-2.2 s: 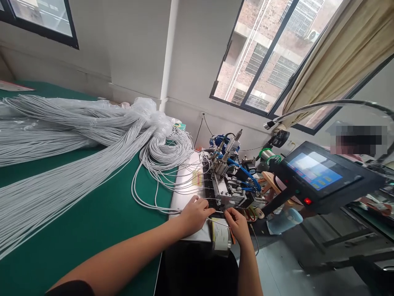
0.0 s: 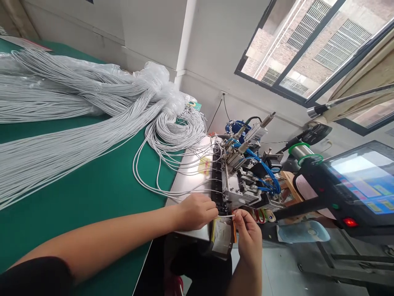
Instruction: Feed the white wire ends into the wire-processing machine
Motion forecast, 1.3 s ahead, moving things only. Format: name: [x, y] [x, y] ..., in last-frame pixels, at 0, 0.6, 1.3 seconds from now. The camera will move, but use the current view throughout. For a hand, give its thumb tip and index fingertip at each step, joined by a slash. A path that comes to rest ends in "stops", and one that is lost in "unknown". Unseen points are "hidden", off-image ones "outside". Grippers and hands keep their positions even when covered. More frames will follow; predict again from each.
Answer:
single white wire: [225, 216] [225, 209] [222, 208]
left hand: [214, 215]/[209, 216] [209, 208]/[220, 207] [210, 206]/[217, 205]
right hand: [237, 214]/[234, 218] [232, 211]/[232, 214] [229, 208]/[231, 214]

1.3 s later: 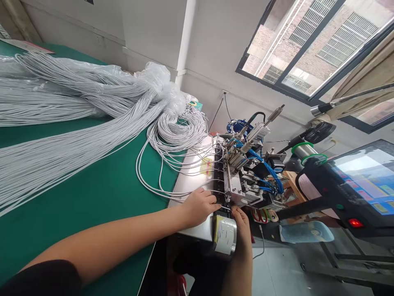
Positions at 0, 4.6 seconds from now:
single white wire: [225, 208] [188, 203]
left hand: [212, 207]/[219, 206] [198, 131]/[191, 124]

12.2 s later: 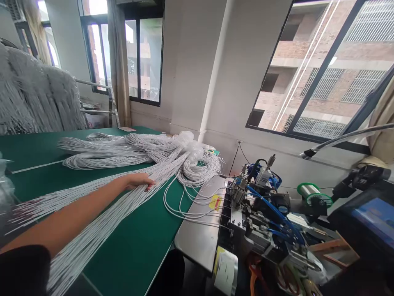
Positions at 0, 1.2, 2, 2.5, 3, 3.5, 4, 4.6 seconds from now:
bundle of white wires: [137, 196] [134, 205] [157, 198] [182, 200] [178, 230] [188, 233] [190, 220] [184, 211]
bundle of white wires: [129, 193] [128, 201] [137, 195] [137, 195] [120, 213] [126, 198] [142, 190] [142, 190]
left hand: [162, 183]/[152, 184] [140, 212]/[144, 197] [146, 213]/[147, 210] [129, 218]/[118, 227] [145, 233]/[159, 223] [100, 221]/[122, 213] [197, 251]/[208, 249] [201, 256]/[211, 252]

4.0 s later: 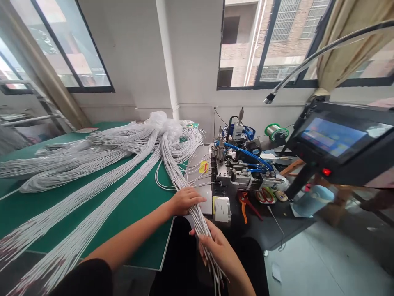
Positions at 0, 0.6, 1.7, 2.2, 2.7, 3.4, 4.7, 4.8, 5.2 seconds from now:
bundle of white wires: [183, 187] [177, 184] [179, 177] [178, 178] [178, 180] [175, 177] [177, 180] stops
single white wire: hidden [206, 212] [217, 190] [213, 189] [212, 188] [198, 177] stops
single white wire: hidden hidden hidden hidden hidden [223, 211] [217, 196] [216, 194] [216, 192]
left hand: [197, 206]/[205, 201] [202, 208]/[208, 203] [207, 200]/[213, 195] [205, 196]/[212, 193] [202, 197]/[208, 193] [201, 197]/[209, 193] [204, 194]/[205, 198] [204, 192]/[203, 197] [201, 192]/[204, 196]
right hand: [198, 233]/[194, 227] [218, 217]/[216, 221] [227, 187]/[225, 189] [227, 193]/[228, 196] [226, 190]/[230, 197] [235, 216]/[235, 219] [231, 194]/[233, 198] [229, 191]/[231, 192] [229, 190]/[229, 191]

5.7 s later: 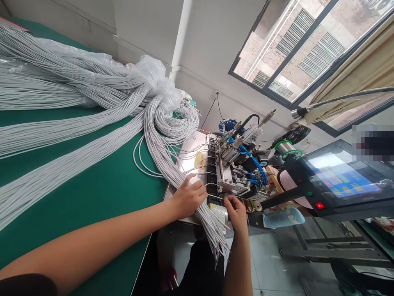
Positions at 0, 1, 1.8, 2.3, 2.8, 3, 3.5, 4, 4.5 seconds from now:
single white wire: [216, 197] [211, 184] stops
single white wire: hidden [221, 226] [221, 206] [217, 200] [215, 196] [215, 196] [215, 198] [211, 185] [211, 185]
single white wire: hidden hidden hidden hidden hidden hidden hidden [221, 223] [223, 214]
left hand: [199, 196]/[204, 196] [196, 199]/[204, 196] [208, 204]/[204, 205] [200, 197]/[201, 200] [197, 199]/[205, 196] [196, 200]/[203, 197] [195, 201]/[201, 198] [200, 197]/[205, 201] [206, 202]/[212, 202]
right hand: [224, 199]/[225, 203] [234, 218]/[229, 225] [233, 202]/[230, 203] [230, 200]/[226, 199] [224, 198]/[225, 203] [224, 197]/[225, 204] [226, 203]/[223, 206] [236, 220]/[230, 221] [234, 221]/[231, 216]

